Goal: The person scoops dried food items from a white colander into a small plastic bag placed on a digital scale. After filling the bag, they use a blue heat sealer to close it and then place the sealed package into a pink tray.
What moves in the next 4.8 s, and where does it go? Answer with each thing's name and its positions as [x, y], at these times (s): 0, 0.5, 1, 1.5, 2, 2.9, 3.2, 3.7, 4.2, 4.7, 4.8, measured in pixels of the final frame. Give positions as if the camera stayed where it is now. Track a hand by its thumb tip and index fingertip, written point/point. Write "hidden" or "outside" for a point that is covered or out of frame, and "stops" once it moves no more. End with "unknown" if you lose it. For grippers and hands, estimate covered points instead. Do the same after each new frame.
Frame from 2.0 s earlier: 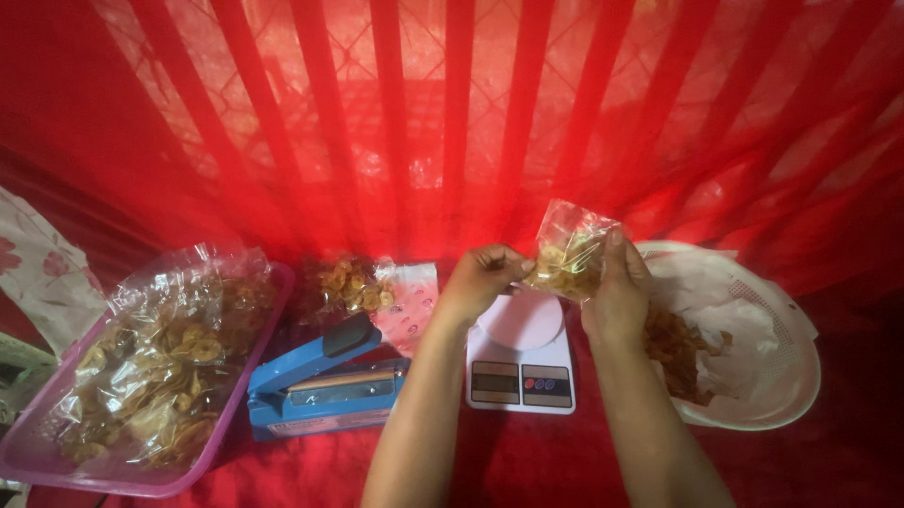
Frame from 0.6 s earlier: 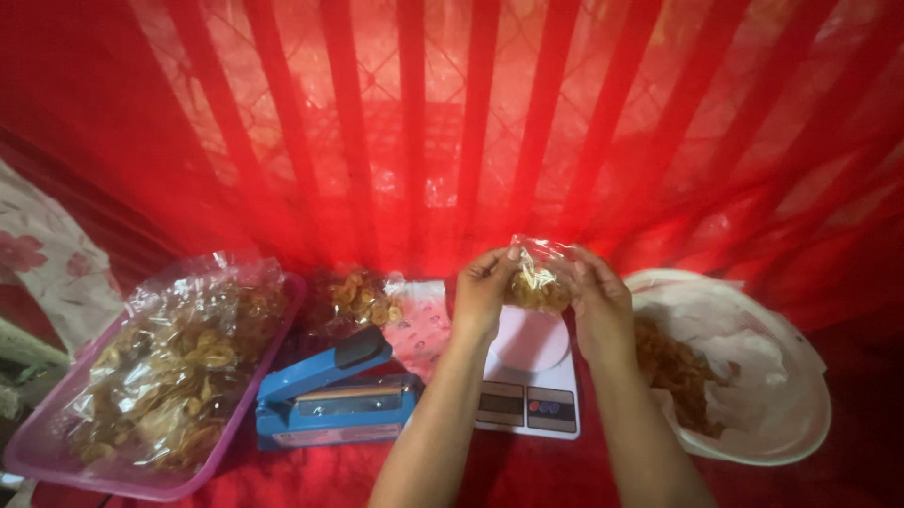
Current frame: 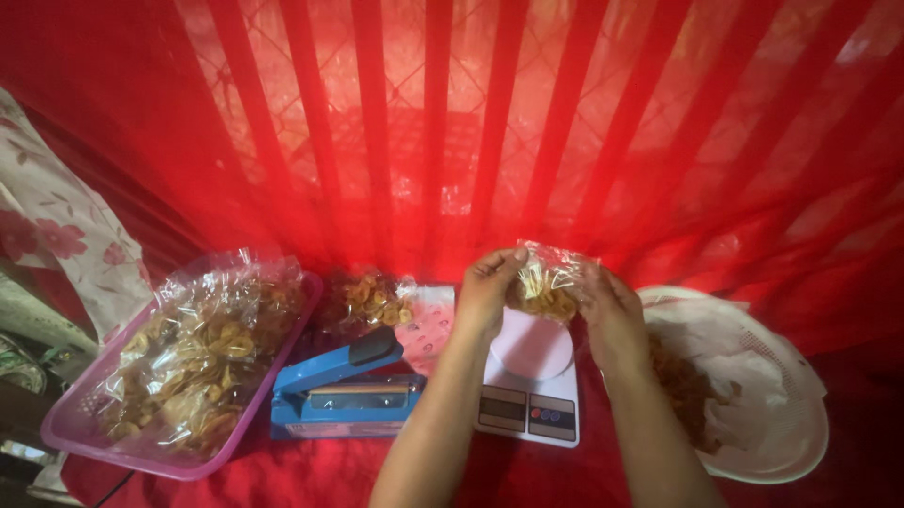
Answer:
small clear bag of dried chips: [547, 285] [534, 295] hidden hidden hidden [347, 394] [345, 371] [344, 368] [347, 360] stops
left hand: [520, 251]/[528, 256] [471, 286]/[472, 272] [361, 413]/[359, 388] [335, 408]/[340, 393] [342, 413]/[327, 403] [344, 412]/[329, 403] [347, 411]/[329, 403] [350, 415]/[330, 408] [332, 422]/[318, 415] [342, 407]/[353, 414] [343, 408]/[353, 416]
right hand: [595, 267]/[577, 260] [558, 266]/[545, 266] [379, 387]/[369, 377] [373, 410]/[353, 402] [373, 409]/[349, 380] [377, 349]/[357, 324] [377, 386]/[358, 363] [374, 384]/[358, 363] [386, 386]/[370, 368] stops

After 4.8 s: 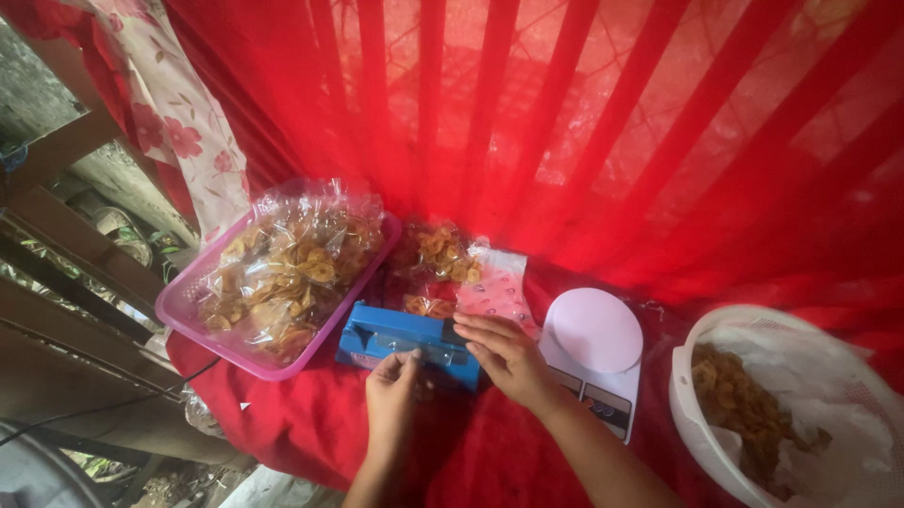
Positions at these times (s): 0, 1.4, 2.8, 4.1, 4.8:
small clear bag of dried chips: [428, 308] [427, 305] [427, 310] [432, 310] [440, 339]
left hand: [415, 353]/[422, 362] [421, 342]/[427, 353] [422, 347]/[431, 358] [428, 349]/[435, 358] [437, 341]/[449, 345]
right hand: [468, 347]/[455, 329] [470, 339]/[447, 318] [467, 358]/[452, 333] [469, 352]/[459, 332] [480, 345]/[475, 302]

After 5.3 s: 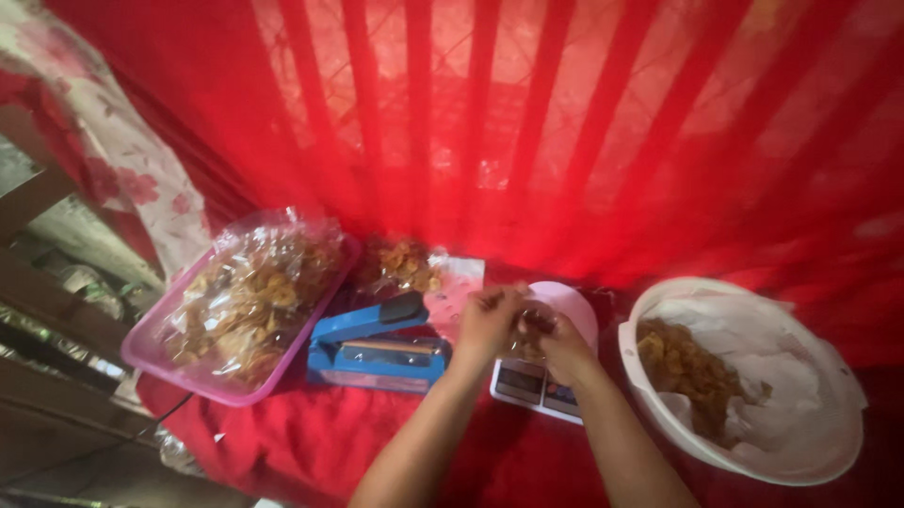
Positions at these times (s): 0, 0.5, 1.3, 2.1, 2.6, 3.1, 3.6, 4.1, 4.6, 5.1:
small clear bag of dried chips: [528, 333] [539, 311] [516, 276] [406, 274] stops
small clear plastic bag: hidden hidden hidden [487, 308] [507, 308] [557, 275] [554, 265] [593, 287] [603, 285] [603, 282]
left hand: [516, 290]/[524, 293] [529, 302]/[533, 279] [520, 323]/[520, 310] [475, 318]/[471, 298] [501, 310]/[506, 294] [506, 305]/[527, 285] [538, 276]/[535, 288] [582, 277]/[577, 274] [579, 283]/[596, 274] [583, 286]/[603, 271]
right hand: [517, 322]/[510, 306] [536, 304]/[533, 287] [504, 252]/[516, 254] [509, 334]/[489, 314] [517, 321]/[501, 310] [581, 274]/[579, 267] [590, 279]/[615, 273] [616, 282]/[631, 280] [661, 298]/[654, 286] [708, 362]/[713, 357]

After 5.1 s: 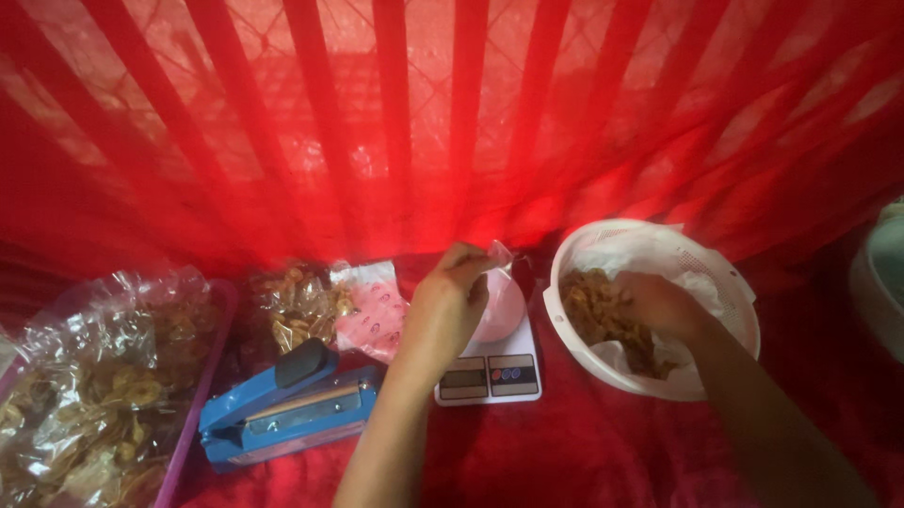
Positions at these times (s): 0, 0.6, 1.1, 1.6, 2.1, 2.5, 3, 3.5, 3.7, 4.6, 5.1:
small clear plastic bag: [500, 275] [511, 289] [498, 284] [497, 282] [503, 281] [517, 287] [502, 278] stops
pinch of dried chips: hidden [529, 275] [510, 270] hidden hidden hidden hidden hidden hidden hidden hidden
pinch of dried chips: hidden hidden hidden hidden [585, 300] [538, 286] hidden hidden hidden hidden hidden
left hand: [482, 286]/[497, 264] [507, 301]/[515, 280] [497, 300]/[505, 260] [483, 288]/[497, 258] [486, 293]/[498, 260] [513, 305]/[526, 274] [486, 294]/[503, 266] stops
right hand: [611, 311]/[613, 304] [547, 276]/[546, 268] [513, 271]/[514, 264] [527, 277]/[516, 259] [583, 294]/[580, 296] [554, 284]/[550, 281] [570, 260]/[561, 254] [593, 293]/[588, 291] [576, 300]/[573, 297] [574, 298]/[573, 295] [585, 300]/[586, 296]

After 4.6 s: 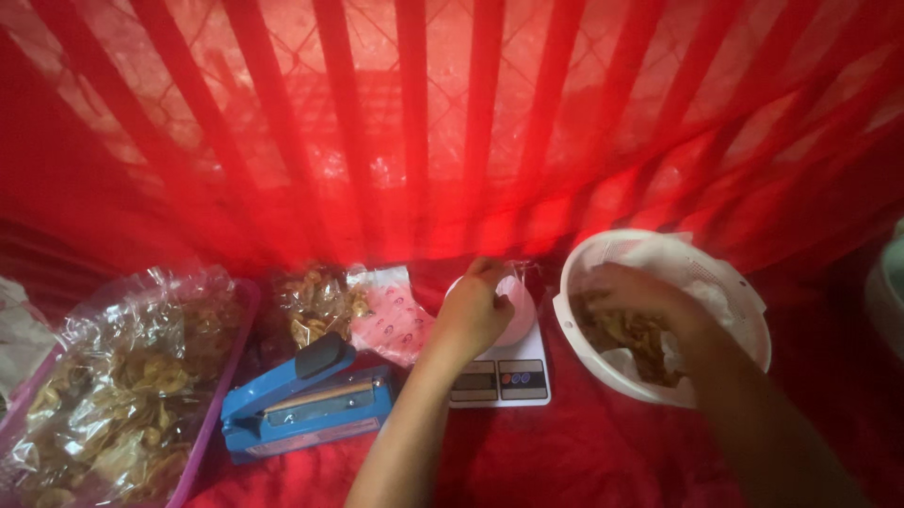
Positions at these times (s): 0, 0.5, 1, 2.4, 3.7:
left hand: [500, 300]/[513, 270] [501, 301]/[513, 270] [502, 306]/[515, 274] [547, 316]/[538, 292] [505, 301]/[509, 268]
right hand: [585, 305]/[585, 303] [596, 308]/[598, 304] [624, 294]/[625, 291] [542, 298]/[549, 300] [636, 318]/[633, 318]

